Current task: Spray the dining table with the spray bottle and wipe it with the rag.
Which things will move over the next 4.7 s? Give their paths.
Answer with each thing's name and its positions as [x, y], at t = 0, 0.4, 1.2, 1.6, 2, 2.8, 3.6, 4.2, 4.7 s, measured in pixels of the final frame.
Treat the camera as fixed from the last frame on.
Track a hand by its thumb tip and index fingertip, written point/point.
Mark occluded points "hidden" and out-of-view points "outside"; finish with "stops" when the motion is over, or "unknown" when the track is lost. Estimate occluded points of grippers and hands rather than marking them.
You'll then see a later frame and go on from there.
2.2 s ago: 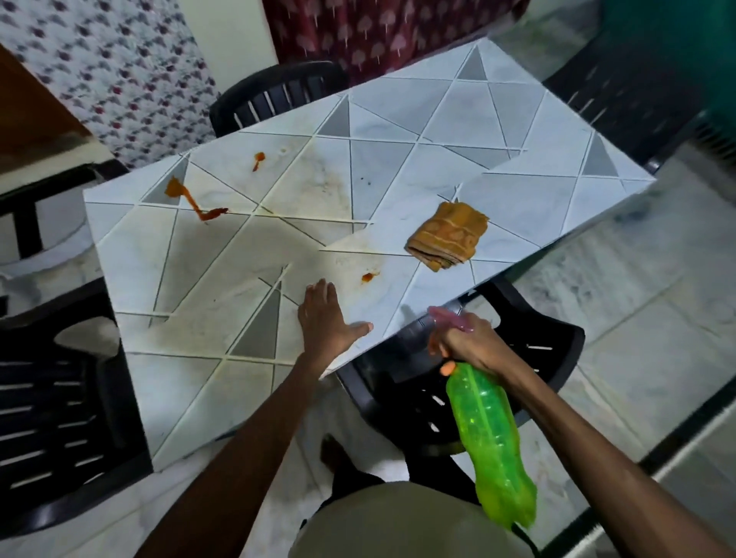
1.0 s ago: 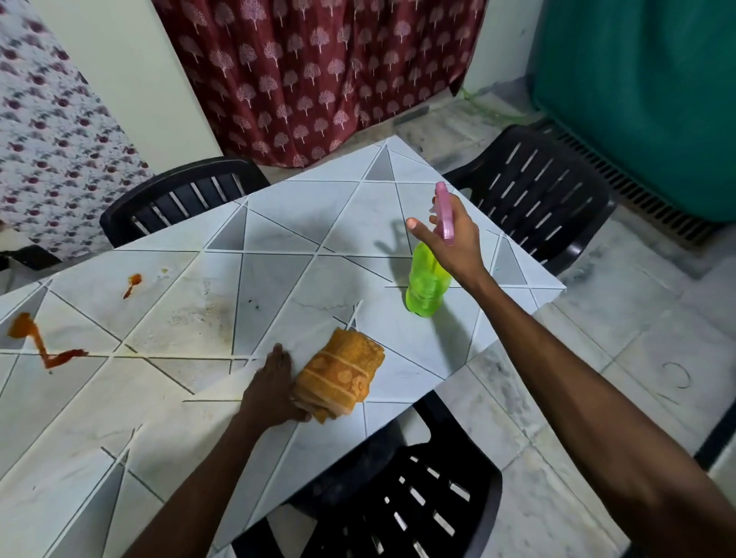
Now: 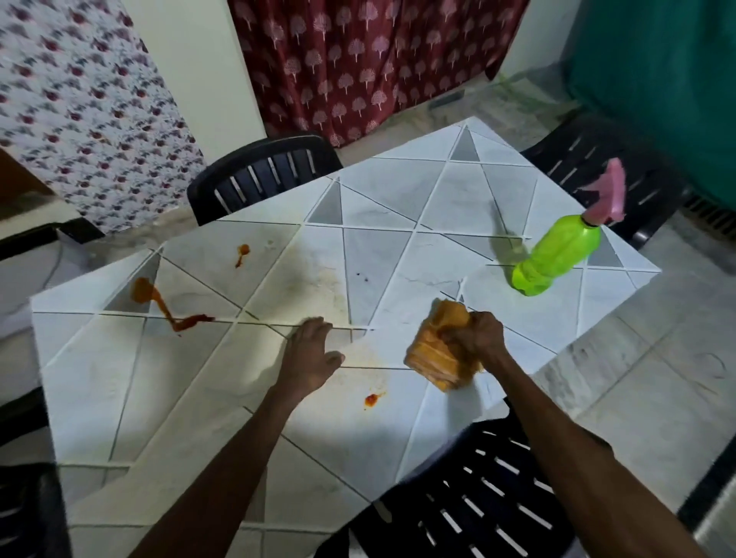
folded orange rag: [444, 345] [366, 290] [285, 217] [297, 218] [286, 243] [325, 237] [311, 290] [350, 328] [366, 338]
left hand: [341, 355]/[329, 326] [284, 318]/[260, 288] [250, 274]/[212, 242] [250, 275]/[217, 249] [249, 276]/[214, 245] [248, 274]/[212, 243] [249, 279]/[209, 245] [290, 307]/[255, 277] [287, 311]/[253, 284]
right hand: [439, 335]/[454, 331] [363, 282]/[376, 268] [271, 232]/[288, 233] [268, 207]/[292, 186] [259, 242]/[259, 218] [300, 232]/[307, 209] [284, 288]/[287, 260] [324, 330]/[322, 298] [338, 338]/[342, 305]

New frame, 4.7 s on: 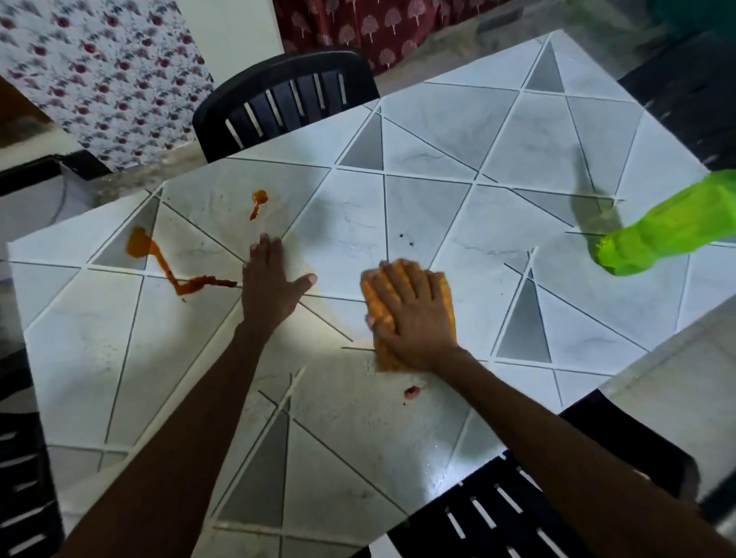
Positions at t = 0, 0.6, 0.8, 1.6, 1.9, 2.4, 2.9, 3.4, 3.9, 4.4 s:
folded orange rag: [408, 315] [431, 387] [511, 396] [469, 385] [381, 467] [330, 419] [292, 361] [288, 296] [304, 248] [324, 244]
left hand: [312, 276]/[271, 240] [321, 323]/[291, 292] [323, 332]/[292, 300] [312, 386]/[289, 351] [279, 366]/[249, 330] [264, 366]/[243, 322] [214, 353]/[184, 317] [209, 352]/[177, 313] stops
right hand: [375, 314]/[380, 273] [400, 389]/[394, 342] [480, 393]/[473, 347] [436, 367]/[450, 327] [350, 477]/[339, 424] [296, 422]/[297, 368] [254, 363]/[264, 314] [249, 290]/[271, 250] [267, 233]/[306, 210] [288, 236]/[310, 202]

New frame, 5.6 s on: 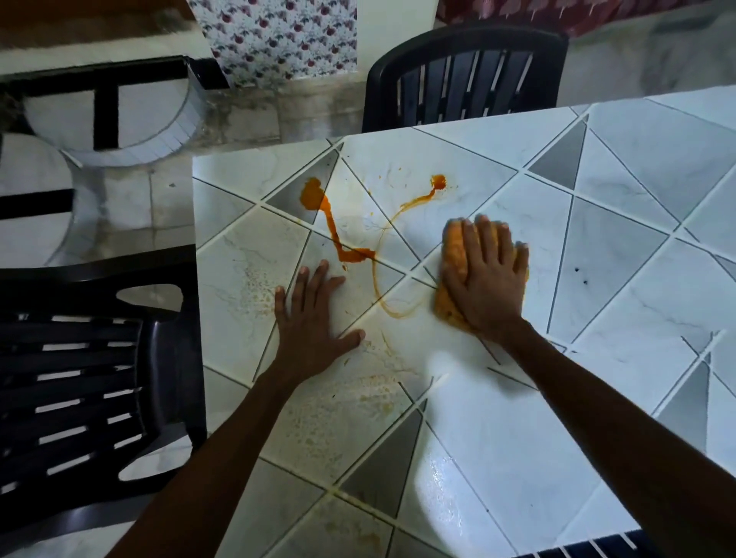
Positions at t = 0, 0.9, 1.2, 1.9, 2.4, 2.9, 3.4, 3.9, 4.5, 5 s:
folded orange rag: [481, 276] [408, 307] [449, 244] [455, 202] [460, 186] [450, 197] [406, 218] [351, 211] [313, 209] [299, 187]
left hand: [362, 332]/[338, 278] [335, 303]/[287, 239] [335, 300]/[287, 238] [335, 301]/[286, 239] [334, 298]/[283, 236] [336, 297]/[287, 237] [335, 298]/[286, 237] [334, 298]/[286, 241] [278, 277]/[240, 236] [278, 278]/[239, 236]
right hand: [447, 263]/[470, 224] [374, 311]/[380, 260] [428, 220]/[468, 210] [436, 175]/[478, 164] [441, 157]/[480, 153] [419, 193]/[431, 150] [387, 228]/[372, 183] [332, 222]/[321, 181] [287, 220]/[282, 176] [265, 183]/[284, 145]

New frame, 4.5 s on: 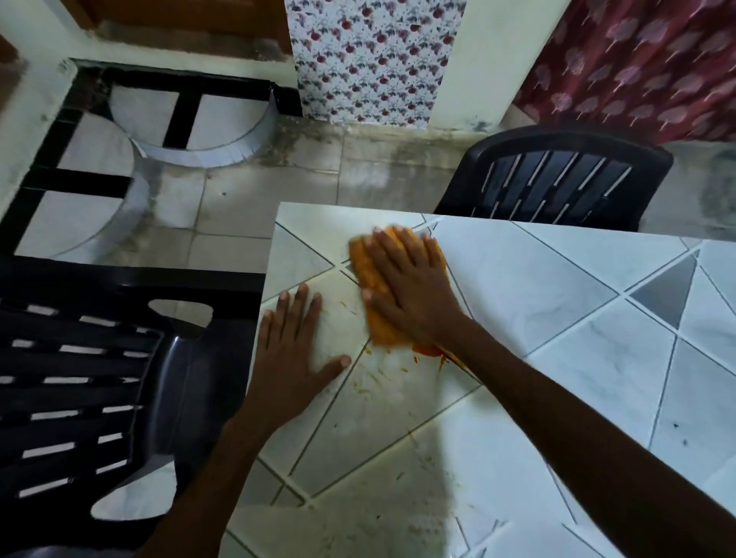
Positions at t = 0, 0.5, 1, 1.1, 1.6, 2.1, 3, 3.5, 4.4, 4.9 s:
folded orange rag: [398, 286] [387, 258] [371, 238] [339, 277] [335, 231] [305, 283] [315, 255] [348, 349] [430, 273] [475, 450]
left hand: [346, 354]/[313, 296] [345, 354]/[312, 296] [315, 382]/[270, 328] [315, 385]/[265, 331] [297, 399]/[249, 351] [287, 423]/[235, 378] [295, 423]/[243, 381] [297, 423]/[241, 380] [362, 375]/[343, 318] [363, 379]/[343, 319]
right hand: [369, 292]/[372, 244] [354, 248]/[381, 211] [341, 218]/[382, 197] [305, 277]/[326, 233] [300, 213]/[341, 190] [270, 276]/[293, 234] [277, 246]/[313, 210] [310, 346]/[333, 294] [402, 264]/[427, 228] [440, 445]/[469, 388]

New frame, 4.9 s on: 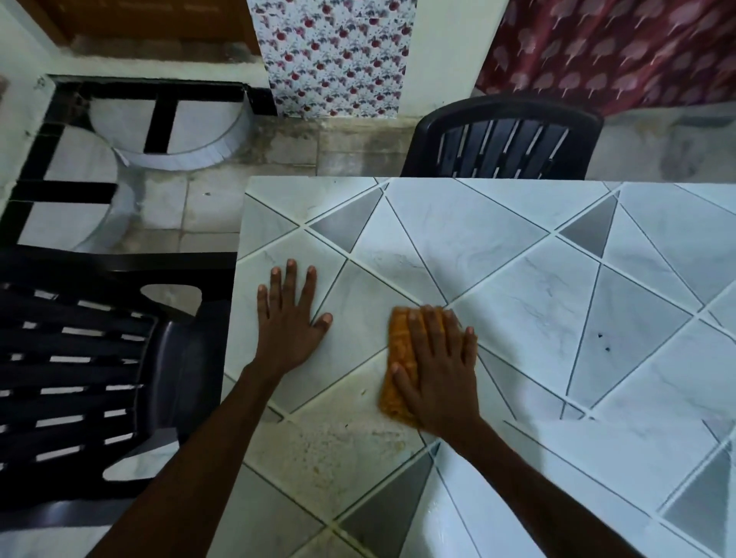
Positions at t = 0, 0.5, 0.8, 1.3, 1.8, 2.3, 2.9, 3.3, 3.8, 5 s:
folded orange rag: [425, 365] [391, 303] [491, 410] [425, 399] [454, 377] [464, 399] [419, 401] [315, 413] [288, 232] [268, 502]
left hand: [328, 316]/[308, 268] [329, 317]/[309, 268] [329, 319]/[318, 276] [330, 319]/[318, 278] [315, 383]/[304, 341] [298, 401]/[292, 366] [257, 415]/[264, 375] [231, 425]/[233, 382] [226, 419]/[218, 377] [186, 444]/[203, 428]
right hand: [396, 364]/[418, 315] [360, 301]/[386, 260] [462, 399]/[495, 358] [391, 398]/[417, 346] [421, 363]/[455, 327] [435, 385]/[462, 345] [387, 395]/[406, 347] [281, 419]/[297, 359] [253, 221]/[291, 193] [233, 509]/[266, 436]

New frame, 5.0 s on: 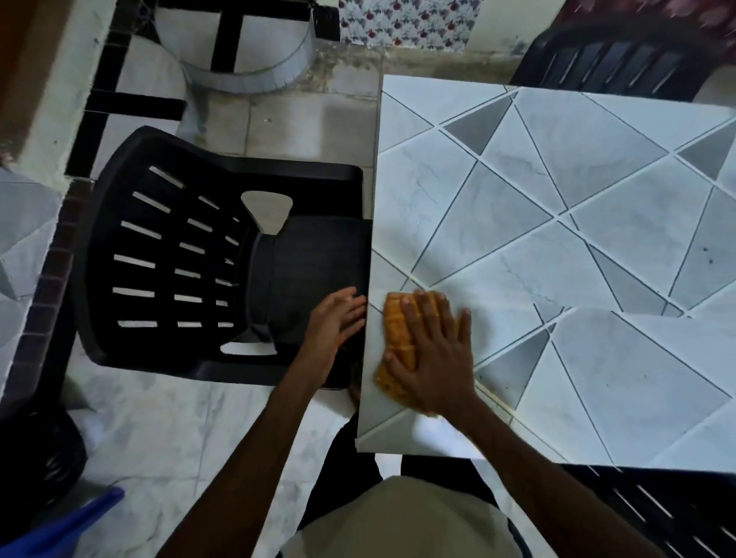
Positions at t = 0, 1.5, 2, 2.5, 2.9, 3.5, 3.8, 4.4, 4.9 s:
folded orange rag: [419, 349] [614, 369] [598, 380] [519, 434] [603, 406] [514, 445] [452, 384] [385, 411] [452, 422]
left hand: [349, 299]/[356, 292] [499, 359]/[482, 310] [498, 364]/[482, 307] [484, 359]/[476, 307] [460, 354]/[468, 312] [400, 347]/[410, 314] [362, 326]/[392, 305] [360, 326]/[391, 305] [374, 331]/[394, 304]
right hand: [391, 351]/[412, 301] [588, 356]/[616, 325] [581, 368]/[596, 336] [495, 434]/[499, 392] [590, 392]/[602, 360] [494, 445]/[495, 405] [426, 369]/[441, 332] [360, 416]/[357, 377] [431, 418]/[428, 380]

